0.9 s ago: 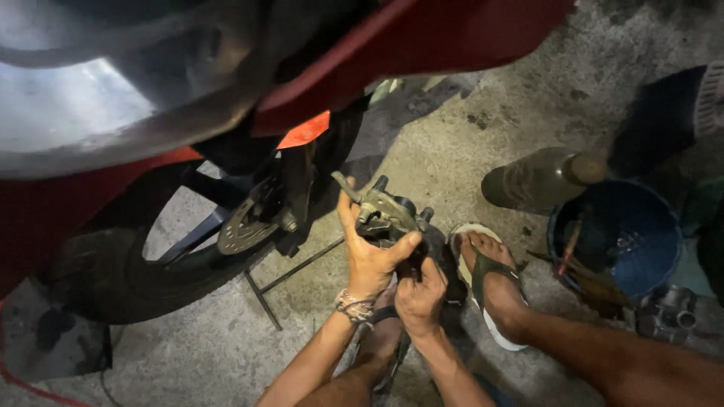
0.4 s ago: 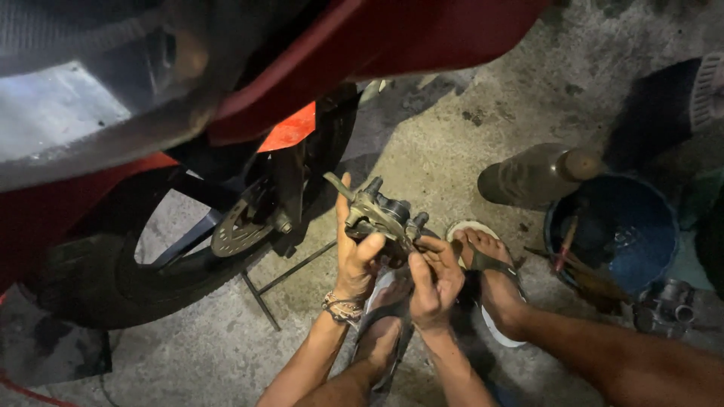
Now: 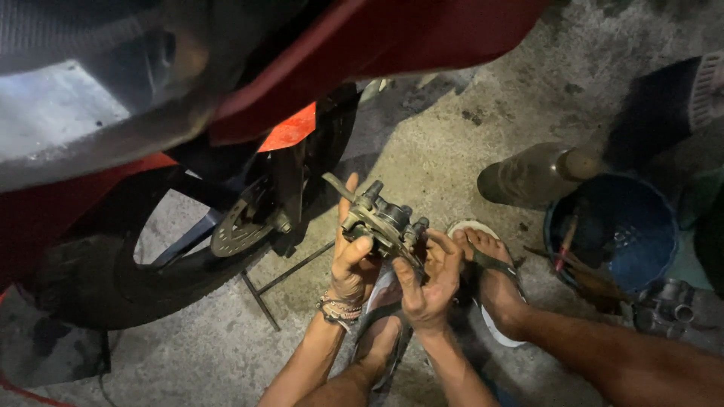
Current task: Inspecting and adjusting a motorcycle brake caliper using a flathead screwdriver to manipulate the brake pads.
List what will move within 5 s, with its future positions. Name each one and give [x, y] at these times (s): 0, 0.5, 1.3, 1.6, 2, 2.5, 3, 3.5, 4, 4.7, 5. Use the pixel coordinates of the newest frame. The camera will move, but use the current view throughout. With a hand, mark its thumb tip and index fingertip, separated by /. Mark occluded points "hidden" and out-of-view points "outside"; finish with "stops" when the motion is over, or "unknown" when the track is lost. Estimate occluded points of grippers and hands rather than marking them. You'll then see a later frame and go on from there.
metal brake caliper with bracket: [382, 225] [381, 230] [381, 228] [381, 230] [381, 228] [381, 229] [383, 227] [383, 227] [383, 227] [379, 232] [366, 226]
left hand: [371, 240]/[354, 178] [338, 223]/[353, 177] [332, 214]/[366, 184] [330, 214]/[365, 186] [331, 212]/[365, 188] [333, 212]/[363, 188] [334, 215]/[362, 187] [337, 216]/[362, 187] [341, 217]/[357, 187] [350, 216]/[344, 186] [349, 200]/[353, 193]
right hand: [394, 258]/[427, 232] [385, 275]/[406, 262] [388, 271]/[399, 277] [386, 272]/[397, 258] [391, 276]/[396, 264] [391, 271]/[402, 269] [387, 263]/[396, 278] [392, 259]/[405, 268] [394, 258]/[410, 260] [377, 272]/[421, 202] [363, 258]/[383, 191]

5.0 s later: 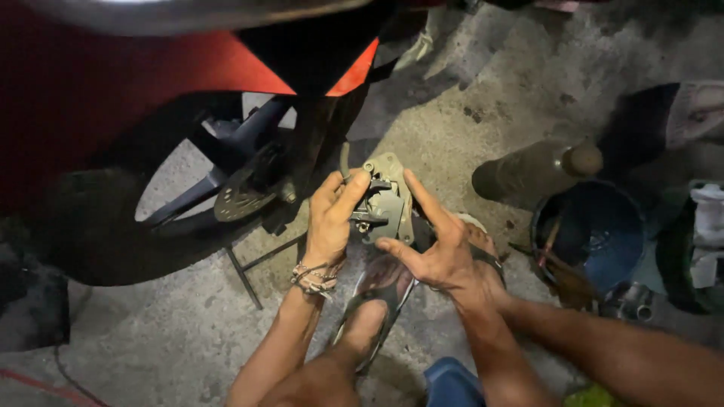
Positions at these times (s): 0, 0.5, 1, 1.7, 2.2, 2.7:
metal brake caliper with bracket: [382, 205] [361, 206] [365, 211] [365, 206] stops
left hand: [367, 177]/[368, 172] [334, 172]/[353, 174] [345, 178]/[351, 195] [346, 174]/[347, 190] [350, 175]/[350, 192] [342, 177]/[349, 195]
right hand: [379, 235]/[409, 169] [358, 244]/[381, 196] [363, 258]/[387, 214] [365, 238]/[383, 195] [371, 239]/[385, 198] [370, 241]/[388, 199]

